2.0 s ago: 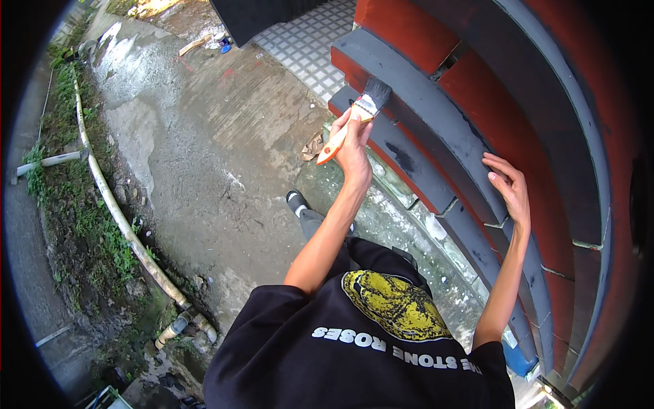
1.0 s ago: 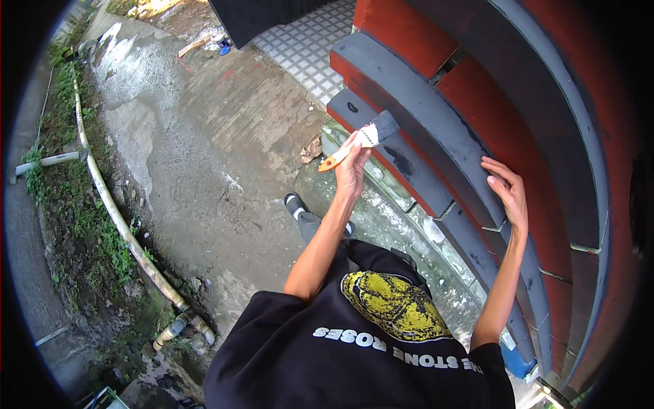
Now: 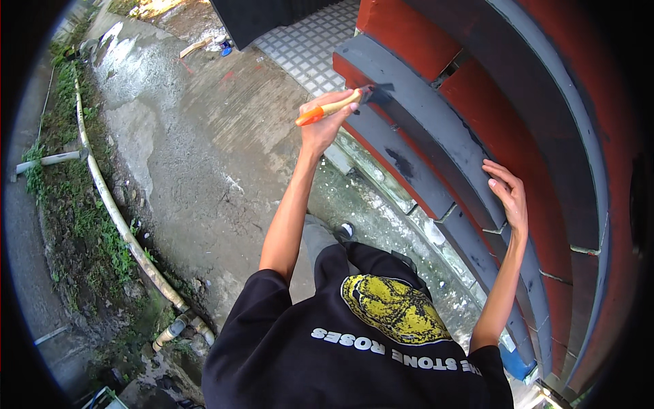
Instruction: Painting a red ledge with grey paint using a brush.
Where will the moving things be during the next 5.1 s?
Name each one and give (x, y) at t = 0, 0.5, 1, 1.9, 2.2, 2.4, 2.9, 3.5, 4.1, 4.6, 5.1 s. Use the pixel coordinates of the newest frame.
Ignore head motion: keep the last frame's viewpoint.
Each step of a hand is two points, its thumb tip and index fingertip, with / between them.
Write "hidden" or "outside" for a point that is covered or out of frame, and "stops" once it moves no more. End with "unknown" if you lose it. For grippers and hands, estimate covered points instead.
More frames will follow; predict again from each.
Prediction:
orange-handled paintbrush: (343, 103) (343, 99) (331, 93) (333, 105) (329, 116) (319, 91) (300, 100) (294, 80) (354, 116) (301, 84) (314, 85)
left hand: (356, 108)/(353, 94) (356, 103)/(351, 88) (342, 92)/(336, 82) (345, 99)/(334, 90) (338, 119)/(334, 106) (330, 92)/(325, 80) (310, 99)/(304, 90) (303, 79)/(295, 72) (362, 117)/(354, 108) (320, 87)/(315, 76) (325, 82)/(319, 72)

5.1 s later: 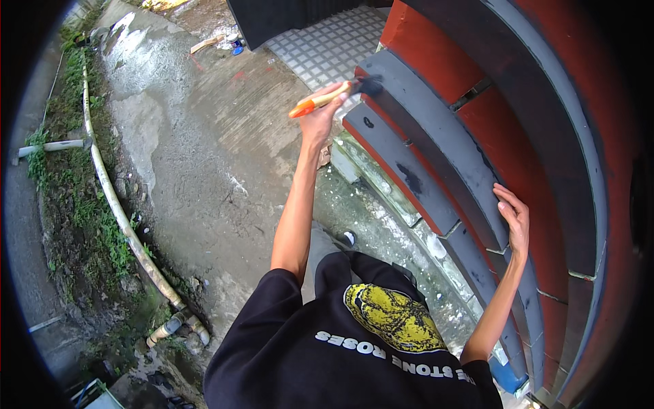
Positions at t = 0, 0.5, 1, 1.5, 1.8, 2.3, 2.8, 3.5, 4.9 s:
orange-handled paintbrush: (333, 96) (334, 87) (337, 85) (330, 78) (329, 90) (331, 94) (330, 100) (366, 122) (349, 108)
left hand: (345, 95)/(339, 83) (345, 88)/(340, 77) (347, 87)/(342, 74) (343, 81)/(335, 69) (327, 86)/(322, 74) (331, 93)/(325, 83) (333, 97)/(323, 90) (374, 120)/(365, 107) (355, 99)/(348, 94)

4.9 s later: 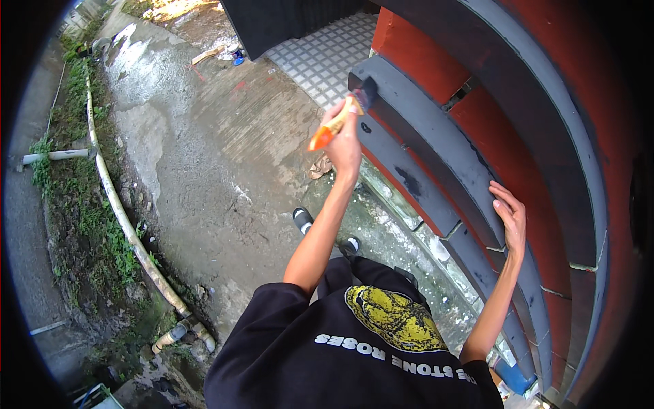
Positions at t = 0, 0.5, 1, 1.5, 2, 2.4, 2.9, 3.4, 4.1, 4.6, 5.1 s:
orange-handled paintbrush: (344, 115) (356, 130) (369, 140) (417, 208) (399, 217) (421, 194) (443, 236) (445, 227) (438, 246) (451, 269) (466, 275)
left hand: (349, 105)/(343, 101) (367, 127)/(362, 118) (378, 138)/(373, 127) (425, 213)/(424, 201) (400, 216)/(398, 206) (395, 121)/(400, 95) (412, 95)/(400, 85) (406, 89)/(389, 83) (403, 91)/(387, 86) (401, 93)/(393, 88) (400, 98)/(400, 89)
right hand: (495, 204)/(490, 191) (495, 204)/(490, 190) (495, 203)/(490, 189) (441, 236)/(447, 217) (397, 212)/(412, 205) (417, 191)/(429, 185) (443, 227)/(454, 231) (444, 221)/(454, 223) (435, 241)/(447, 244) (451, 263)/(462, 267) (468, 262)/(478, 269)

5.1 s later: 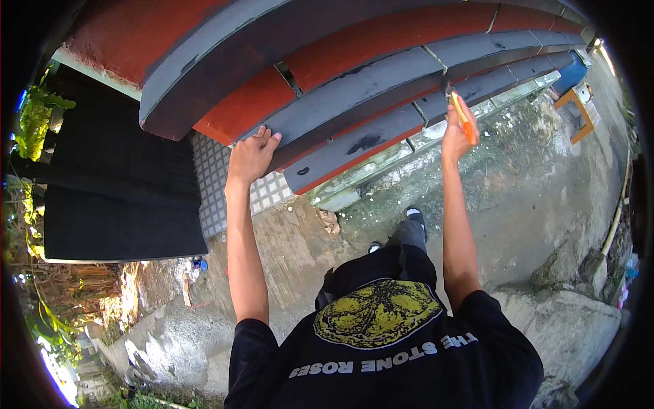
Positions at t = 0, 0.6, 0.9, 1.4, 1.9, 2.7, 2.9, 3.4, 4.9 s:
orange-handled paintbrush: (460, 112) (420, 122) (448, 105) (427, 127) (336, 175) (319, 187) (395, 140) (297, 202) (287, 202)
left hand: (277, 138)/(269, 135) (277, 143)/(269, 135) (276, 140)/(269, 132) (271, 144)/(269, 133) (270, 146)/(269, 134) (270, 133)/(266, 134) (270, 128)/(268, 140) (263, 120)/(270, 135) (270, 112)/(272, 129)
right hand: (448, 107)/(456, 99) (416, 122)/(420, 110) (442, 103)/(448, 93) (420, 124)/(426, 112) (333, 178)/(331, 168) (321, 180)/(318, 170) (388, 137)/(393, 126) (296, 199)/(287, 191) (286, 203)/(277, 200)

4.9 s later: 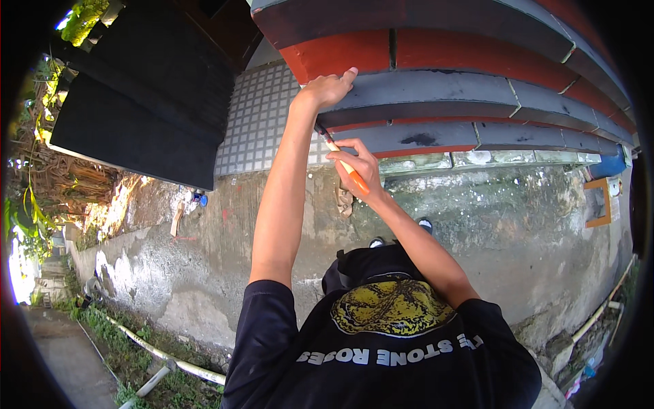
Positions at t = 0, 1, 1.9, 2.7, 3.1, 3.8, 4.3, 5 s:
orange-handled paintbrush: (341, 160) (457, 140) (441, 328) (469, 331) (494, 324) (563, 300) (584, 286) (617, 240)
left hand: (360, 70)/(348, 87) (354, 76)/(340, 89) (432, 199)/(427, 188) (490, 216)/(484, 213) (518, 210)/(512, 206) (559, 208)/(554, 207) (577, 203)/(572, 201) (601, 192)/(598, 190)
right hand: (339, 161)/(333, 154) (447, 136)/(447, 132) (445, 321)/(442, 327) (473, 325)/(470, 326) (495, 313)/(494, 314) (564, 297)/(563, 297) (584, 281)/(584, 282) (618, 237)/(617, 239)

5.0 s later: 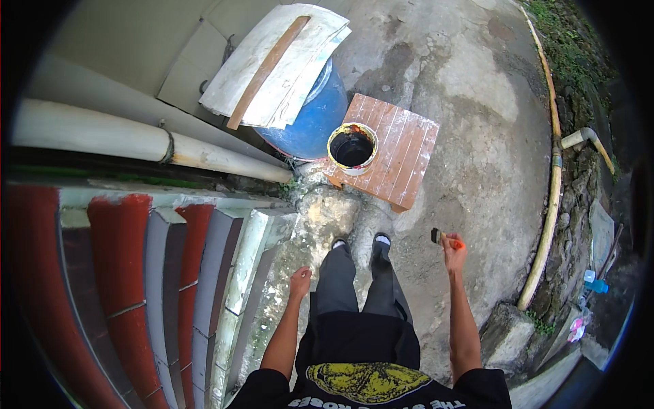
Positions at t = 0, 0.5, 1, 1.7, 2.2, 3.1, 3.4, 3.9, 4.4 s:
orange-handled paintbrush: (448, 240) (376, 147) (347, 157) (345, 160) (344, 154) (355, 156) (361, 152) (361, 157) (363, 150)
left hand: (307, 271)/(305, 267) (340, 173)/(339, 175) (342, 171)/(342, 175) (342, 172)/(342, 175) (342, 171)/(337, 172) (341, 170)/(338, 170) (342, 169)/(335, 171) (345, 170)/(337, 167) (357, 184)/(340, 171)
right hand: (442, 236)/(443, 239) (371, 146)/(373, 144) (342, 160)/(347, 159) (340, 163)/(344, 160) (340, 160)/(348, 158) (355, 153)/(353, 154) (364, 149)/(360, 149) (363, 161)/(359, 157) (373, 154)/(367, 147)

